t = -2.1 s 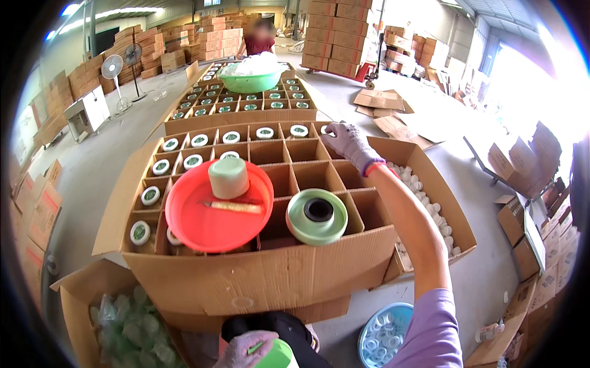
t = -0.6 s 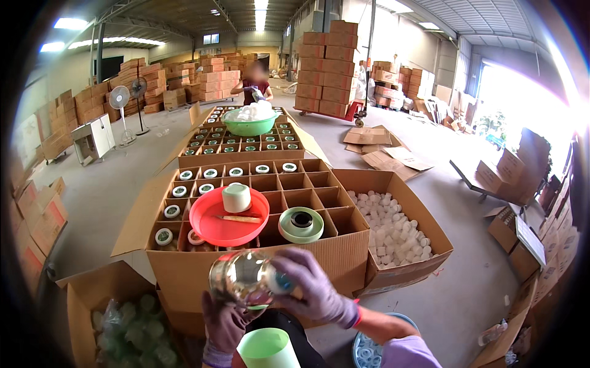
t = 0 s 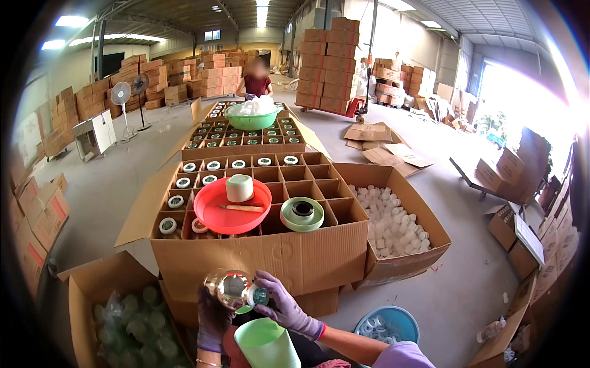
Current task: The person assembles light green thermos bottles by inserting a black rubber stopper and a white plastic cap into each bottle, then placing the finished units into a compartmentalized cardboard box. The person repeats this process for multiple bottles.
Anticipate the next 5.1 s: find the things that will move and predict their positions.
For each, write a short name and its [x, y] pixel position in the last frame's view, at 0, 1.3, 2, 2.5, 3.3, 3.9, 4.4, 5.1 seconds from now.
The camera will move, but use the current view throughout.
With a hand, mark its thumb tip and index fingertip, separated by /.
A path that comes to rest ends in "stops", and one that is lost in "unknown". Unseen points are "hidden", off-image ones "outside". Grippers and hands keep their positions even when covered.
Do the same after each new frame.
light green thermos shell: [266, 346] [221, 357] [257, 335] [263, 337] [263, 348] [263, 348] [263, 355] [268, 359]
silver glass thermos liner: [233, 289] [236, 353] [250, 326] [253, 331] [258, 340] [258, 340] hidden hidden
green thermos base with black plug: [301, 213] [301, 213] [301, 213] [304, 214] [216, 305] [221, 318] [254, 330] [265, 344]
left hand: [199, 288]/[220, 277] [209, 366]/[223, 357] [250, 325]/[244, 321] [268, 335]/[261, 331] [203, 313]/[209, 301] [216, 327]/[219, 319] [253, 344]/[251, 325] [264, 355]/[261, 335]
right hand: [256, 306]/[258, 278] [240, 367]/[219, 327] [289, 340]/[289, 333] [306, 224]/[293, 206] [369, 148]/[356, 150] [280, 261]/[272, 240] [261, 313]/[256, 309] [255, 335]/[246, 326]

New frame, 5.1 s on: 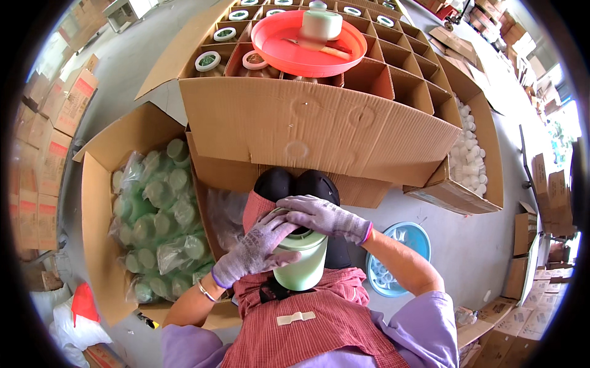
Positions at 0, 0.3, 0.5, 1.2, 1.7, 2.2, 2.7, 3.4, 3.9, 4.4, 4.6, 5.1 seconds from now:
light green thermos shell: [299, 260] [325, 260] [333, 267] [325, 224] [323, 205] [272, 204] [246, 208] [253, 193] [272, 216] [289, 234] [301, 243] [290, 244]
green thermos base with black plug: [299, 235] [357, 241] [370, 254] [361, 212] [365, 201] [305, 184] [258, 181] [265, 159] [294, 188] [327, 215] [326, 214] [291, 207]
red pronged wrench: hidden [326, 45] [326, 45] [326, 45] [326, 45] [326, 45] [334, 40] [347, 32] [347, 197] [338, 202] [325, 194] [314, 32]
left hand: [295, 253]/[298, 222] [298, 240]/[300, 235] [312, 245]/[316, 247] [290, 202]/[299, 196] [303, 204]/[306, 192] [226, 195]/[233, 188] [208, 198]/[220, 203] [212, 179]/[228, 180] [253, 196]/[264, 187] [264, 217]/[267, 207] [261, 237]/[261, 224] [265, 254]/[270, 224]
right hand: [290, 222]/[282, 204] [360, 249]/[365, 235] [368, 252]/[367, 229] [362, 201]/[356, 176] [353, 187]/[344, 167] [299, 154]/[292, 130] [321, 52]/[326, 52] [362, 36]/[361, 46] [337, 195]/[322, 191] [327, 219]/[336, 200] [318, 213]/[327, 198] [322, 40]/[318, 31]

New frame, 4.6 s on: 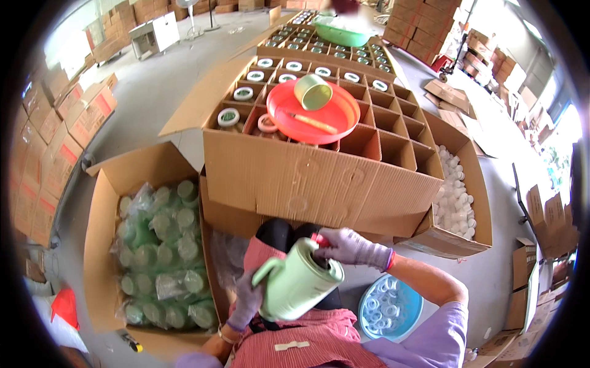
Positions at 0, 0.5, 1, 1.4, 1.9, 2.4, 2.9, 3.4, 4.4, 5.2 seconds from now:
light green thermos shell: [297, 282] [282, 284] [269, 278] [252, 249] [270, 234] [233, 236] [226, 232] [217, 209] [224, 208] [300, 275]
green thermos base with black plug: [320, 260] [289, 252] [266, 242] hidden hidden hidden hidden hidden hidden hidden
light green cup lid: [313, 92] [313, 92] [313, 92] [313, 92] [313, 92] [313, 92] [313, 92] [313, 92] [269, 195] [286, 232]
red pronged wrench: [320, 241] [318, 103] [340, 110] stops
white plastic stopper cap: hidden hidden hidden hidden [357, 227] [306, 229] [281, 215] [267, 179] hidden hidden
left hand: [260, 276]/[261, 265] [263, 290]/[270, 265] [259, 271]/[263, 266] [259, 262]/[265, 256] [262, 265]/[269, 255] [228, 274]/[240, 262] [224, 266]/[235, 262] [214, 247]/[225, 234] [217, 246]/[232, 237] [258, 288]/[263, 271]
right hand: [313, 256]/[321, 245] [324, 109]/[322, 102] [448, 189]/[449, 188] [425, 229]/[431, 226] [356, 237]/[374, 223] [301, 235]/[313, 232] [281, 218]/[289, 212] [267, 142]/[267, 114] [284, 206]/[291, 164] [298, 228]/[287, 216]

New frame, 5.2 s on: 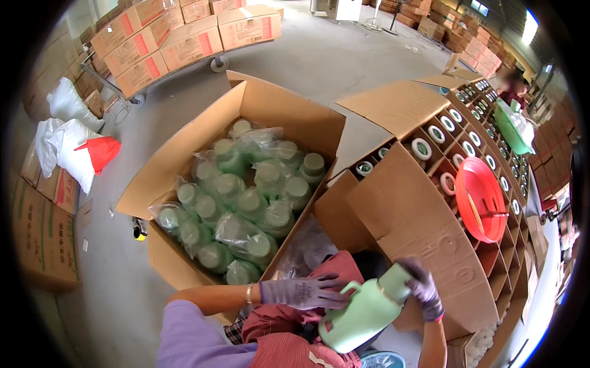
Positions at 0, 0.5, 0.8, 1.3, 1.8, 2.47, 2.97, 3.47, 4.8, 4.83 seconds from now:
light green thermos shell: [361, 315] [362, 304] [345, 319] [345, 319] [345, 319] [342, 324] [347, 317] [250, 194] [246, 162] [246, 162]
light green cup lid: [396, 282] [388, 292] [380, 299] [380, 299] [380, 299] [369, 300] hidden hidden hidden hidden
clear plastic bag: [206, 171] [223, 150] [236, 141] [291, 128] [390, 210] [378, 288] [346, 316] [253, 199] [248, 161] [248, 161]
left hand: [324, 302]/[345, 294] [235, 160]/[233, 156] [226, 137]/[226, 133] [213, 37]/[240, 21] [364, 230]/[365, 211] [319, 301]/[326, 289] [322, 313]/[331, 298] [233, 224]/[239, 223] [242, 155]/[234, 147] [234, 151]/[225, 142]
right hand: [406, 285]/[398, 265] [411, 289]/[401, 280] [409, 284]/[406, 274] [348, 222]/[372, 175] [392, 234]/[398, 225] [350, 352]/[354, 347] [332, 365]/[333, 360] [310, 221]/[310, 211] [290, 234]/[298, 219] [289, 235]/[297, 220]

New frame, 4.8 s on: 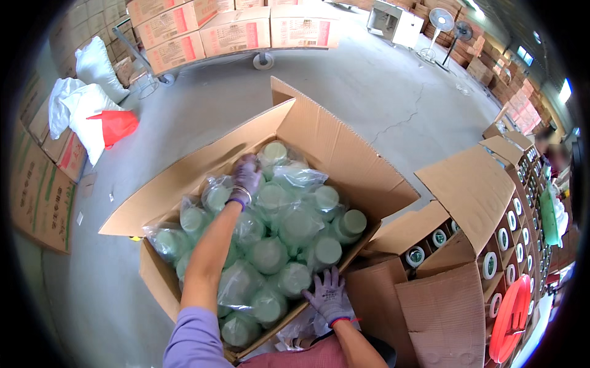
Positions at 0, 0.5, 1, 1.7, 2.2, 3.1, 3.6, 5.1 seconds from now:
wooden-handled knife: [503, 327] [503, 327] [503, 327] [503, 327] [495, 303] outside outside outside
light green thermos shell: [252, 180] [252, 180] [248, 182] [238, 163] [349, 314] [411, 334] [444, 327] [443, 354]
light green cup lid: [244, 168] [251, 158] [365, 290] [527, 317] [524, 306] stops
left hand: [259, 178]/[250, 163] [261, 163]/[240, 148] [261, 176]/[259, 170] [224, 149]/[224, 137] [349, 347]/[371, 309] outside outside outside
right hand: [302, 293]/[315, 277] [299, 293]/[313, 275] [348, 313]/[355, 302] [509, 336]/[520, 329] [495, 318]/[500, 314] outside outside outside

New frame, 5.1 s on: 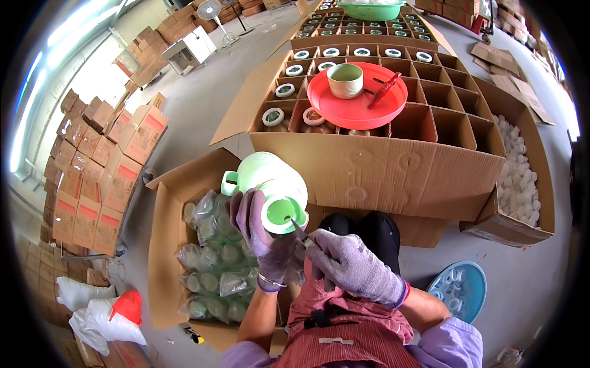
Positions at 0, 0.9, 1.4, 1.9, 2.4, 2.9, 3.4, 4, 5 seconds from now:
green thermos base with black plug: hidden hidden [364, 219] [350, 254] [351, 253] [339, 205] [446, 106] [438, 109] [438, 109]
wooden-handled knife: [305, 238] [355, 84] [365, 110] stops
light green thermos shell: [272, 189] [277, 209] [354, 249] [350, 280] [349, 281] [350, 282] [359, 275] hidden [351, 280]
silver glass thermos liner: [424, 57] [424, 57] [424, 57] [424, 57] [424, 57] [424, 57] [424, 57] [422, 61] [347, 179]
left hand: [298, 213]/[260, 193] [234, 225]/[214, 196] [314, 253]/[319, 239] [310, 242]/[323, 233] [329, 269]/[331, 236] [326, 231]/[342, 207] [356, 249]/[360, 231] [358, 247]/[364, 225] [300, 184]/[333, 169]
right hand: [308, 249]/[313, 257] [358, 99]/[364, 87] [374, 247]/[375, 227] [373, 270]/[372, 245] [381, 259]/[376, 234] [351, 226]/[352, 196] [439, 103]/[452, 95] [416, 64]/[413, 59] [366, 199]/[360, 168]

